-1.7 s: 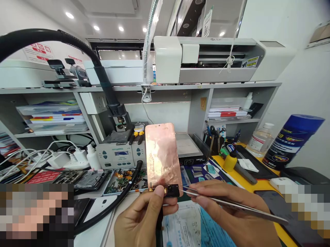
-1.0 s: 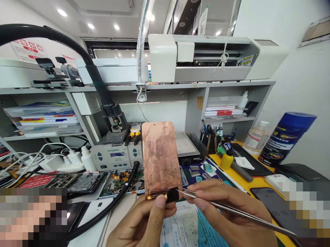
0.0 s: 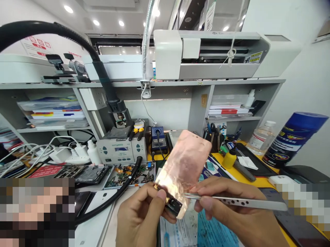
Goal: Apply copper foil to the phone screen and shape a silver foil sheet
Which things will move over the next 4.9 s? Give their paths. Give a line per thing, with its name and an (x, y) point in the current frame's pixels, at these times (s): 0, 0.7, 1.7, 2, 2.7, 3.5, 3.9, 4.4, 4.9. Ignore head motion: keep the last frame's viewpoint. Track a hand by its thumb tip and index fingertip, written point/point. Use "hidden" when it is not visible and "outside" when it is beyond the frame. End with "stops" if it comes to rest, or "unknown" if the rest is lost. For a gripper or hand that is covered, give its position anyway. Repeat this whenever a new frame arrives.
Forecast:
phone screen with copper foil backing: (183, 170) (191, 183) (192, 190) (192, 189) (192, 190) (188, 227) stops
metal tweezers: (235, 202) (217, 194) (212, 194) (215, 192) (210, 197) (201, 199) (201, 202) (202, 200) (203, 199)
left hand: (165, 188)/(167, 210) (167, 193)/(165, 217) (174, 203)/(173, 227) (172, 202)/(171, 226) (173, 204)/(173, 228) (178, 220)/(169, 237) (177, 222)/(169, 237) stops
right hand: (199, 198)/(199, 195) (186, 191)/(194, 205) (187, 197)/(199, 211) (187, 195)/(200, 209) (186, 196)/(201, 209) (180, 205)/(193, 215) (181, 209)/(194, 216) stops

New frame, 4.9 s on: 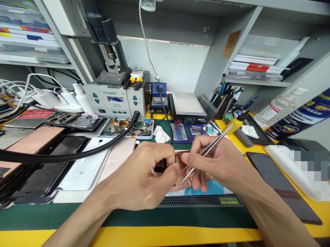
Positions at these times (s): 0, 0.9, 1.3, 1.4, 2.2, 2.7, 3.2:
phone screen with copper foil backing: (186, 172) (186, 171) (195, 115) (196, 101) (206, 110) (197, 113) (193, 118)
metal tweezers: (207, 150) (206, 151) (256, 150) (242, 145) (235, 150) (234, 142) (229, 138)
left hand: (173, 168)/(165, 178) (175, 167)/(165, 176) (165, 138)/(166, 153) (167, 136)/(170, 151) (190, 143)/(188, 154) (191, 145)/(189, 158) (187, 147)/(188, 157)
right hand: (180, 156)/(194, 163) (180, 157)/(193, 163) (221, 125)/(235, 162) (218, 125)/(219, 157) (208, 138)/(212, 164) (206, 128)/(214, 155) (201, 129)/(221, 155)

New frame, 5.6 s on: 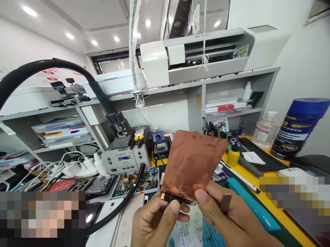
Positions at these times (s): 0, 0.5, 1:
metal tweezers: (225, 204) (229, 202) (219, 184)
right hand: (195, 188)/(197, 214) (200, 186)/(214, 221) (195, 177)/(210, 207)

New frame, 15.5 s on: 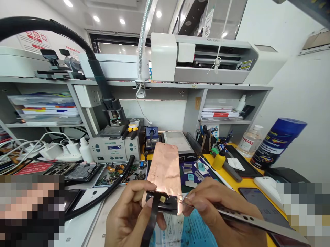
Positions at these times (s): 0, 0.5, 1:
phone screen with copper foil backing: (164, 176) (171, 170) (172, 170)
metal tweezers: (242, 218) (217, 227) (204, 223)
left hand: (158, 193)/(153, 185) (165, 189)/(153, 167) (164, 193)/(156, 169)
right hand: (194, 199)/(189, 211) (184, 209)/(178, 213) (180, 209)/(174, 211)

